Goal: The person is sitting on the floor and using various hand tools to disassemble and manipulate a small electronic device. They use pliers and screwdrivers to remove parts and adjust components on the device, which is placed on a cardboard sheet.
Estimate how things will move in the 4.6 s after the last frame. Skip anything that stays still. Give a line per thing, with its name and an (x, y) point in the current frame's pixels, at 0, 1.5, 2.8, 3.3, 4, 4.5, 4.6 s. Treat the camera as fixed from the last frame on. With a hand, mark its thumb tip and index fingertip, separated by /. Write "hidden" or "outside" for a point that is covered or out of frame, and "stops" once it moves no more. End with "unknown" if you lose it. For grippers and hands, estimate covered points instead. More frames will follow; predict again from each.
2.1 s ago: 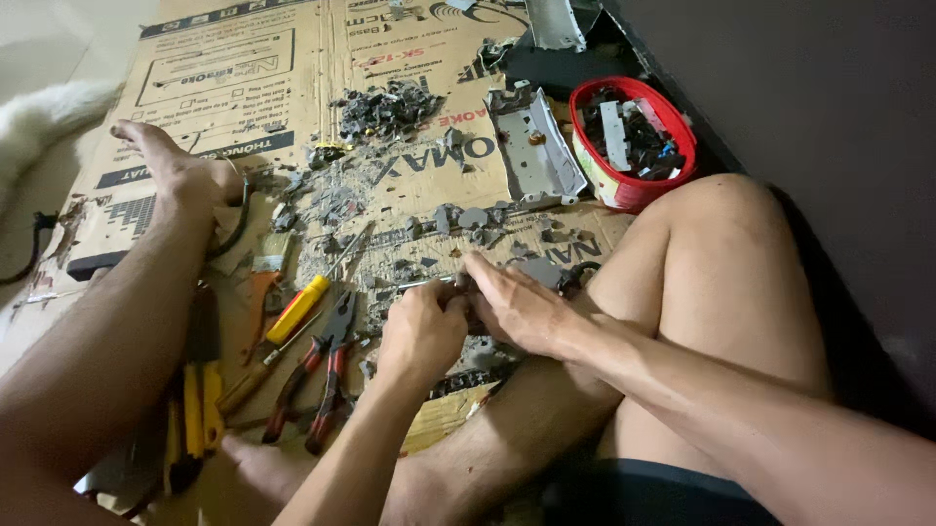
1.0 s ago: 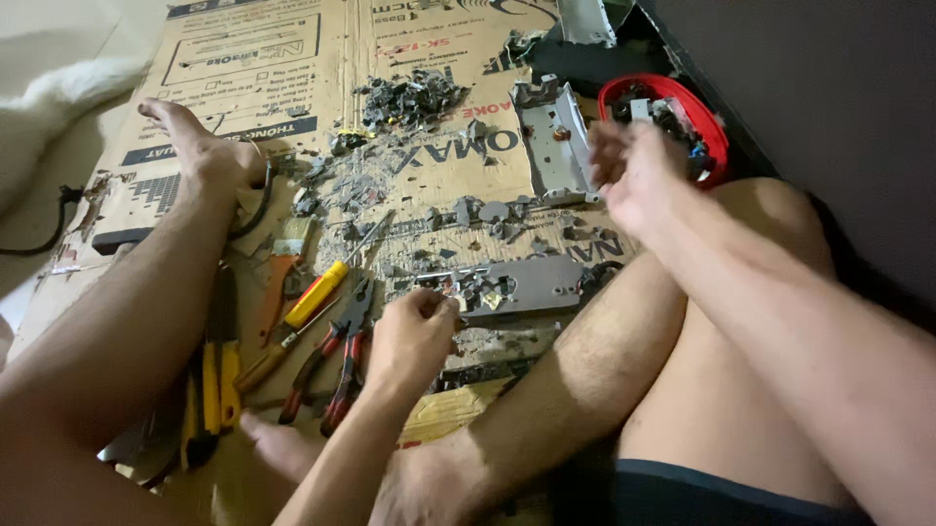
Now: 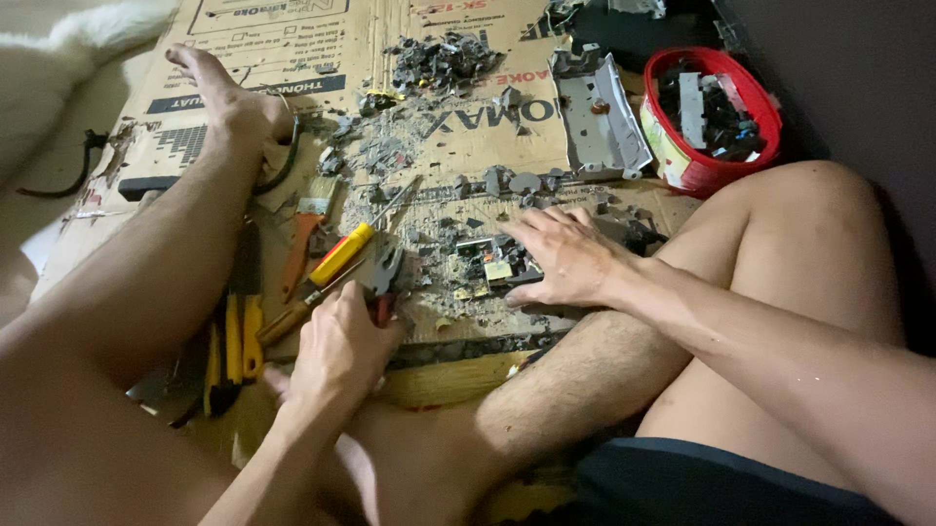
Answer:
yellow and red screwdriver: (351, 245) (433, 315) stops
red and black pliers: (380, 292) (356, 299) stops
left hand: (390, 316)/(369, 314) (434, 321)/(429, 337) (437, 330)/(416, 328) (436, 327)/(412, 329) (445, 309)/(418, 320) (448, 336)/(418, 331) (439, 325)/(417, 332)
right hand: (499, 304)/(501, 227) (477, 275)/(469, 215) (477, 282)/(478, 222) stops

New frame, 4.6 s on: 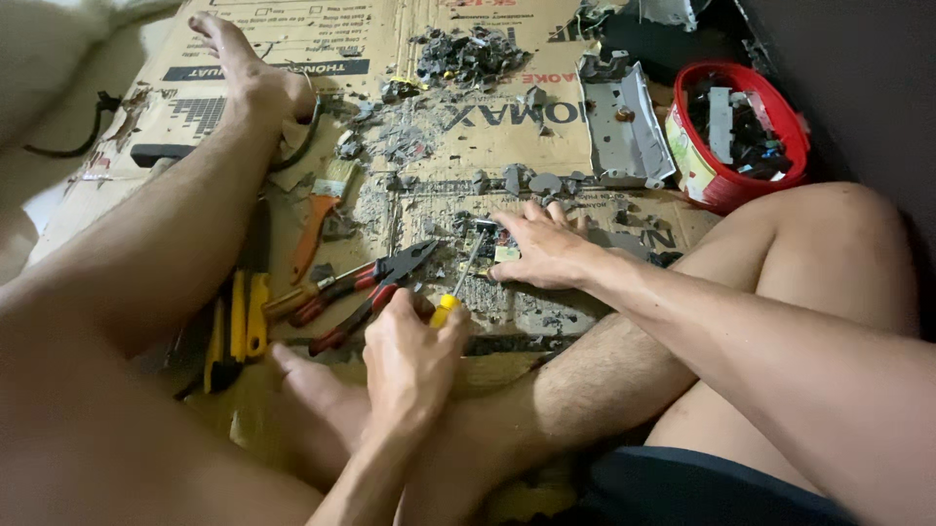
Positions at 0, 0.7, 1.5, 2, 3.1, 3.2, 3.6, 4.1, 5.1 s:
yellow and red screwdriver: (446, 307) (448, 312) (450, 311) (453, 315) (445, 312) (443, 311) (440, 311) (423, 302) (417, 301)
left hand: (453, 319)/(429, 324) (458, 319)/(429, 322) (467, 311)/(444, 327) (460, 313)/(450, 334) (454, 308)/(445, 326) (451, 303)/(442, 339) (452, 303)/(445, 339) (443, 294)/(444, 317) (429, 290)/(436, 313)
right hand: (495, 273)/(494, 216) (492, 276)/(494, 218) (495, 275)/(497, 221) (490, 281)/(494, 219) (484, 241)/(497, 243) (484, 235)/(493, 237) (491, 232)/(494, 252) (483, 236)/(479, 236) (462, 253)/(468, 251)

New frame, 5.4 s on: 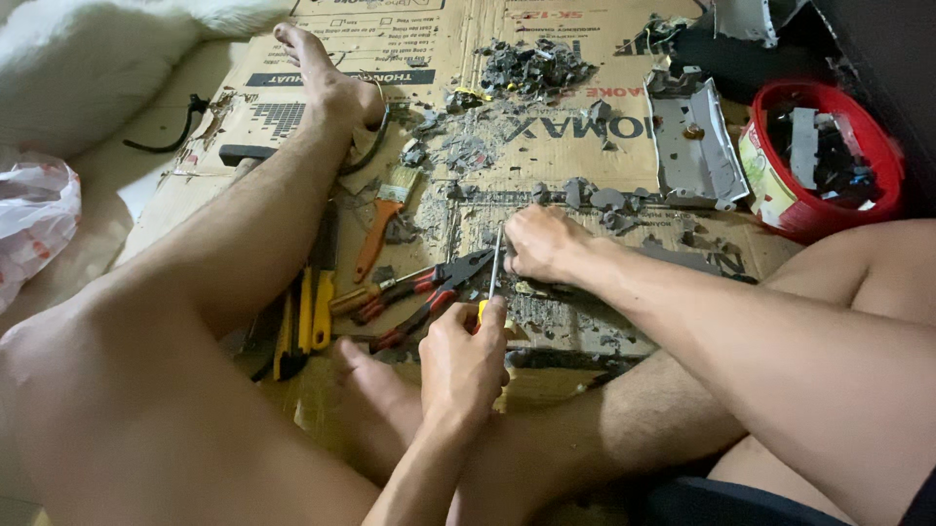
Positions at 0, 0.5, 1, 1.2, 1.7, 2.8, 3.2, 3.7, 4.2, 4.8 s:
gray electronic device: (626, 264) (626, 264) (626, 264) (626, 264) (613, 282) (617, 283) (618, 290) (615, 294) (603, 294) (615, 294)
yellow and red screwdriver: (486, 310) (486, 310) (485, 310) (491, 314) (413, 235) stops
left hand: (498, 301)/(498, 321) (506, 302)/(508, 334) (514, 308)/(499, 318) (516, 315)/(501, 323) (465, 296)/(452, 279) (371, 299)/(360, 288) (524, 307)/(498, 331) (538, 299)/(529, 307) (549, 286)/(552, 297) (554, 286)/(556, 291)
right hand: (515, 270)/(526, 263) (718, 143)/(716, 128) (673, 202)/(676, 181) (570, 291)/(595, 230) (566, 324)/(577, 249) (595, 327)/(604, 252) (604, 325)/(607, 259) (592, 330)/(601, 260) (582, 321)/(594, 258) (590, 333)/(599, 261)

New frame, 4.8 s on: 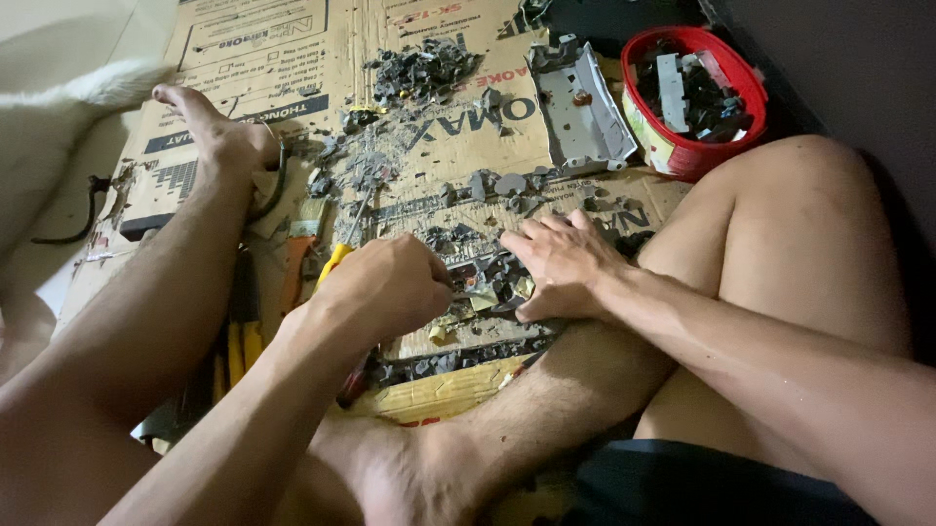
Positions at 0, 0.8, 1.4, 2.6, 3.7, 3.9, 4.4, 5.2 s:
left hand: (444, 290)/(456, 292) (459, 279)/(449, 287) (457, 315)/(454, 324) (455, 285)/(446, 290) (451, 295)/(452, 306) (455, 306)/(456, 319) (461, 310)/(465, 324) (498, 317)/(480, 334)
right hand: (518, 319)/(514, 246) (520, 319)/(514, 256) (521, 271)/(514, 247) (520, 312)/(510, 253) (522, 295)/(513, 243) (511, 312)/(511, 242) (516, 305)/(517, 242) (521, 249)/(512, 239)

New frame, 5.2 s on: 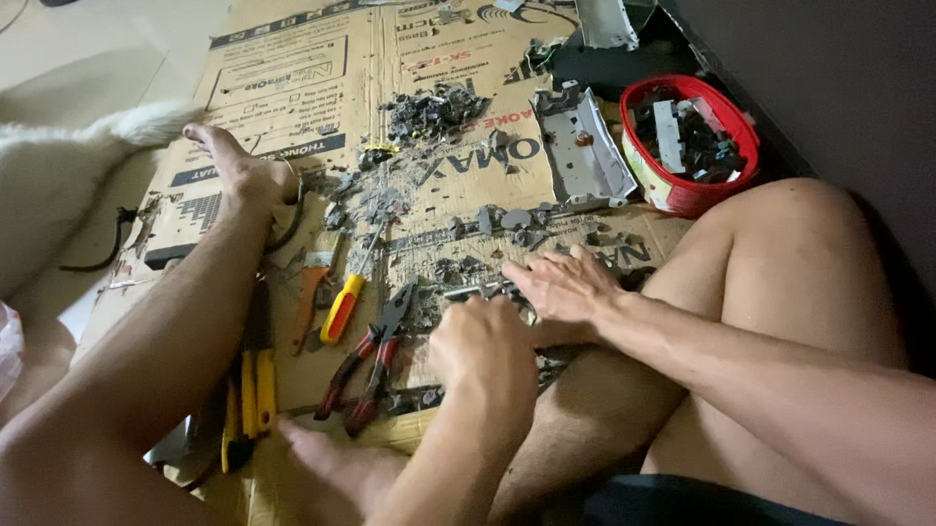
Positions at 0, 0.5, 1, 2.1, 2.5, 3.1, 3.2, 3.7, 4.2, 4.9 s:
gray electronic device: (532, 302) (530, 302) (520, 293) (520, 298) (522, 278) (514, 288) (519, 288) (518, 287) (521, 283) (493, 275)
brown-handled screwdriver: hidden (471, 333) (452, 323) (469, 324) (450, 339) (428, 343) (434, 339) (460, 322) (482, 307) hidden
left hand: (503, 348)/(485, 364) (469, 383)/(469, 329) (464, 340)/(471, 328) (477, 343)/(470, 320) (468, 341)/(465, 334) (437, 351)/(439, 347) (440, 343)/(445, 338) (464, 320)/(465, 325) (489, 334)/(475, 320) (437, 315)/(446, 310)
right hand: (525, 281)/(516, 271) (517, 339)/(497, 259) (511, 327)/(503, 267) (504, 337)/(501, 282) (487, 314)/(509, 260) (490, 240)/(506, 254) (467, 273)/(507, 254) (504, 311)/(499, 253) (503, 308)/(514, 269) (472, 293)/(500, 264)

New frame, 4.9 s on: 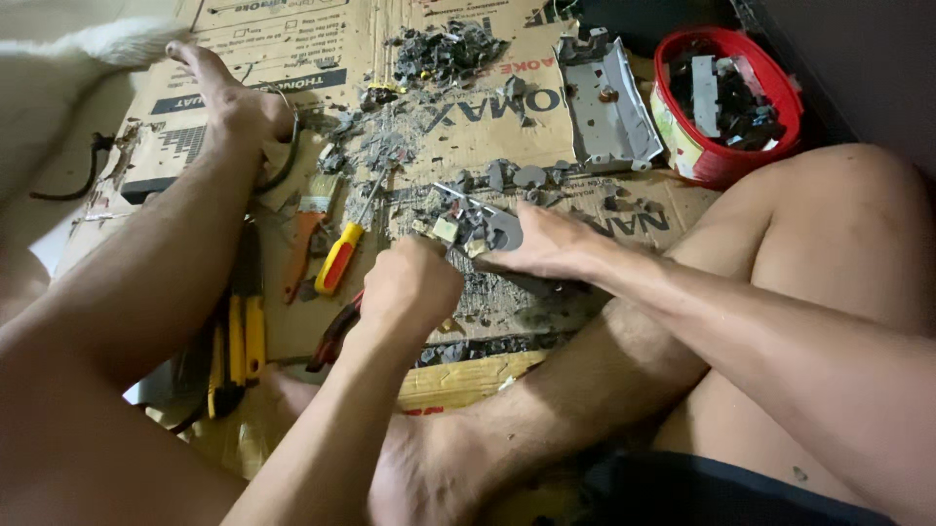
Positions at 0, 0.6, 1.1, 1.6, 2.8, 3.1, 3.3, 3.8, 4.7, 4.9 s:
brown-handled screwdriver: hidden hidden hidden hidden hidden hidden (451, 244) hidden hidden (463, 260)
left hand: (441, 276)/(450, 271) (480, 275)/(472, 284) (463, 261)/(453, 267) (493, 254)/(487, 275) (465, 270)/(460, 260) (466, 254)/(470, 269) (446, 245)/(443, 249) (499, 271)/(493, 285) (478, 272)/(475, 285) (480, 277)/(476, 287)
right hand: (480, 254)/(510, 226) (514, 208)/(510, 246) (481, 259)/(503, 229) (511, 202)/(515, 235) (516, 218)/(521, 260) (517, 229)/(521, 257) (525, 284)/(520, 248) (528, 267)/(526, 257) (520, 268)/(518, 234) (518, 275)/(519, 237)

